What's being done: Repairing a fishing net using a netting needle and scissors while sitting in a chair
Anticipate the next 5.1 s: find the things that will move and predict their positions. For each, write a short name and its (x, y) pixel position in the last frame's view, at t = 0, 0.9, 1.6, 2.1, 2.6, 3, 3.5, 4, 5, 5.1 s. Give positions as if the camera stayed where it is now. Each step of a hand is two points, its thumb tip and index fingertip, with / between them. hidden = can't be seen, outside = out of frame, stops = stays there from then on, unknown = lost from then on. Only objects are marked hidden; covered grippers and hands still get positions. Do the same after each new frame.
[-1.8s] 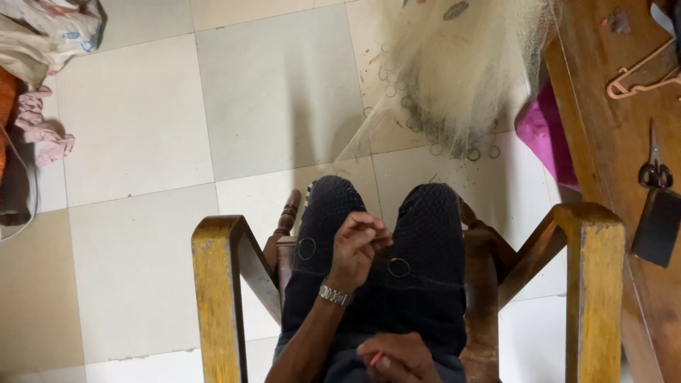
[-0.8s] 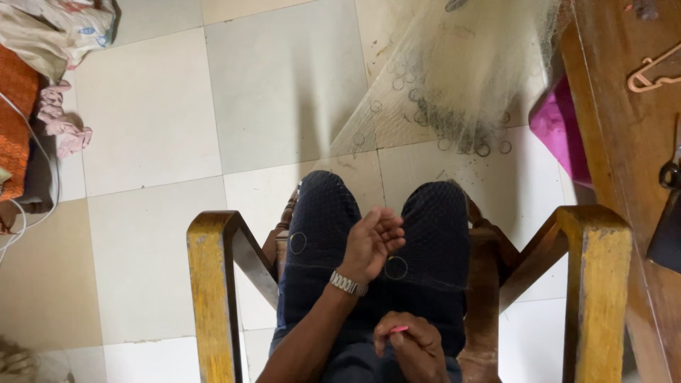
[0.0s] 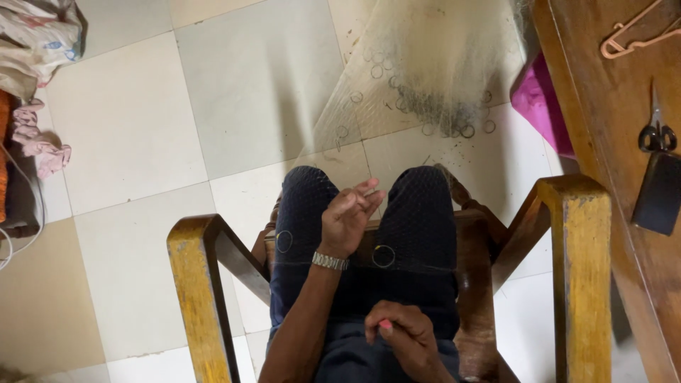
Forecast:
pink netting needle: (385, 324) (379, 311) (361, 320) (421, 223) (397, 186) (389, 188) (359, 219) (334, 343) (336, 345) (339, 337)
translucent fishing net with metal rings: (436, 77) (441, 77) (438, 77) (410, 80) (421, 89) (421, 88) (416, 87) (412, 92) (412, 99) (412, 99)
left hand: (355, 198)/(363, 204) (358, 185)/(360, 191) (358, 197)/(359, 202) (364, 215)/(355, 213) (365, 210)/(358, 206) (362, 213)/(355, 210) (362, 215)/(357, 210) (362, 215)/(353, 215) (359, 226)/(353, 217) (362, 226)/(354, 215)
right hand: (380, 323)/(366, 322) (379, 310)/(363, 309) (364, 321)/(350, 324) (424, 232)/(414, 219) (422, 184)/(403, 182) (403, 182)/(395, 185) (369, 210)/(365, 203) (359, 316)/(339, 324) (354, 337)/(340, 330) (358, 329)/(343, 323)

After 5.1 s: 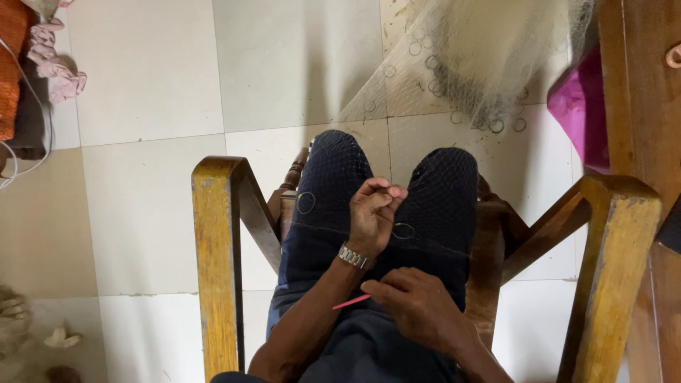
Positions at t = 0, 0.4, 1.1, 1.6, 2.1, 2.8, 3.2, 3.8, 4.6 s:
pink netting needle: (358, 300) (343, 319) (274, 321) (237, 285) (244, 300) (430, 181) (427, 178) (391, 167) (363, 307)
translucent fishing net with metal rings: (475, 69) (479, 69) (477, 58) (469, 55) (476, 54) (482, 38) (481, 38) (484, 38) (486, 35)
left hand: (391, 196)/(387, 184) (392, 193)/(386, 183) (403, 195)/(390, 184) (405, 191)/(390, 184) (400, 184)/(384, 183) (404, 189)/(388, 178) stops
right hand: (378, 295)/(364, 286) (372, 312)/(351, 304) (307, 300)/(286, 299) (281, 270)/(254, 269) (284, 276)/(266, 281) (448, 184)/(438, 177) (449, 177)/(434, 169) (406, 170)/(403, 156) (364, 306)/(362, 303)

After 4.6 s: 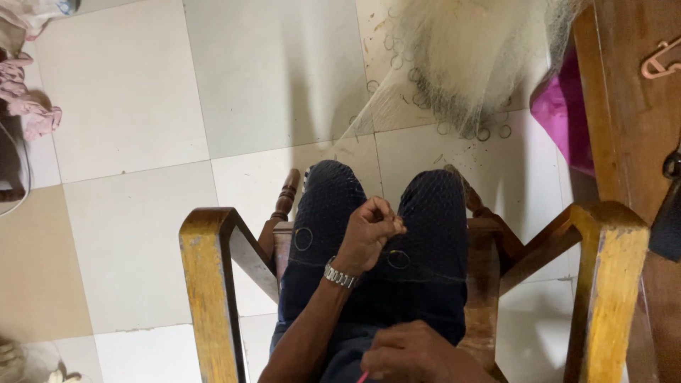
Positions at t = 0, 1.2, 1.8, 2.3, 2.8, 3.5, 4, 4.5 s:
pink netting needle: (364, 377) (261, 380) (200, 343) (414, 225) (378, 214) (351, 314) (377, 336) (420, 339)
translucent fishing net with metal rings: (464, 74) (458, 88) (463, 90) (466, 85) (471, 80) (477, 81) (490, 81) (490, 81)
left hand: (401, 226)/(388, 217) (366, 237)/(364, 227) (366, 233)/(370, 228) (364, 203)/(375, 213) (370, 208)/(376, 217) (395, 226)/(395, 217) (380, 221)/(381, 220) (386, 221)/(383, 221)
right hand: (364, 377)/(362, 371) (284, 371)/(275, 371) (236, 326)/(230, 324) (426, 227)/(423, 222) (384, 221)/(385, 215) outside outside/(317, 379) outside

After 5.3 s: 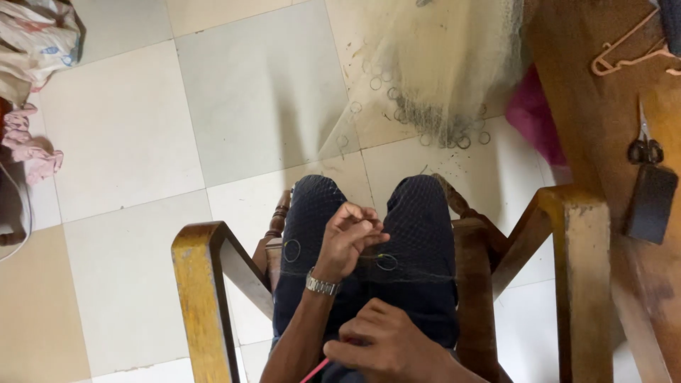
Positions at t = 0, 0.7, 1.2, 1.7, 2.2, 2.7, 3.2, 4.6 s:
pink netting needle: (320, 367) (412, 198) (394, 208) (373, 232) (342, 337) (328, 358) (315, 365) (303, 364)
translucent fishing net with metal rings: (436, 82) (434, 81) (435, 84) (432, 86) (428, 88) (430, 86) (420, 88) (415, 83)
right hand: (341, 343)/(328, 348) (434, 195)/(420, 197) (413, 198)/(400, 203) (380, 224)/(374, 225) (358, 307)/(345, 325) (351, 330)/(331, 341) (338, 334)/(321, 348) (324, 340)/(309, 347)

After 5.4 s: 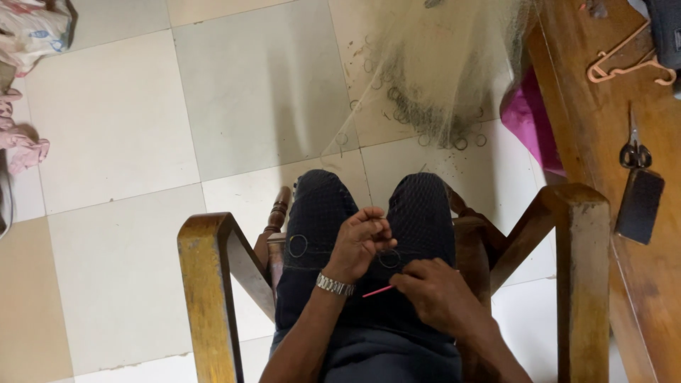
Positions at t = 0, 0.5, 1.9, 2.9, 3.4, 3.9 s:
pink netting needle: (383, 289) (377, 323) (384, 329) (352, 316) (325, 343) (412, 223)
translucent fishing net with metal rings: (436, 81) (447, 84) (452, 87) (455, 86) (453, 87) (446, 84)
left hand: (382, 224)/(383, 215) (389, 230)/(391, 221) (388, 234)/(380, 229) (401, 243)/(390, 238) (396, 234)/(385, 235) (392, 230)/(379, 224)
right hand: (402, 287)/(390, 282) (396, 315)/(385, 313) (403, 321)/(391, 316) (356, 316)/(353, 315) (352, 324)/(335, 323) (428, 223)/(420, 218)

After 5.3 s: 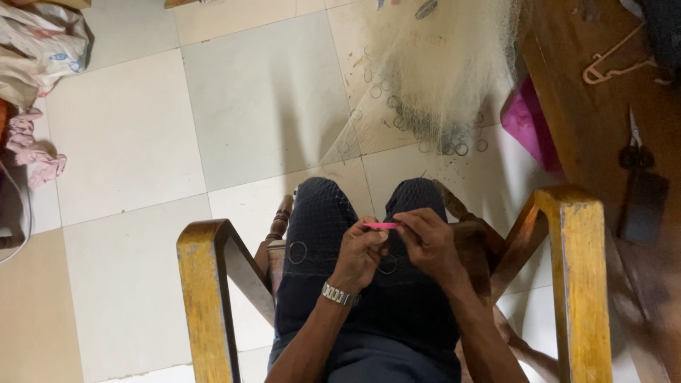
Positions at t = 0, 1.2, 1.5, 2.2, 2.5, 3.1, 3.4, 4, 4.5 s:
pink netting needle: (385, 226) (374, 290) (343, 368) (358, 353) (365, 359) (364, 366) (337, 372) (283, 346) (294, 352)
left hand: (387, 236)/(376, 229) (388, 236)/(376, 227) (389, 242)/(379, 234) (383, 249)/(382, 242) (371, 251)/(370, 241) (371, 252)/(368, 249) (382, 251)/(374, 246) (389, 250)/(375, 250) (390, 242)/(377, 242)
right hand: (396, 225)/(393, 218) (397, 286)/(386, 292) (352, 361)/(348, 359) (367, 351)/(365, 349) (373, 354)/(371, 352) (374, 364)/(370, 359) (348, 364)/(343, 362) (296, 344)/(292, 345) (321, 341)/(310, 341)

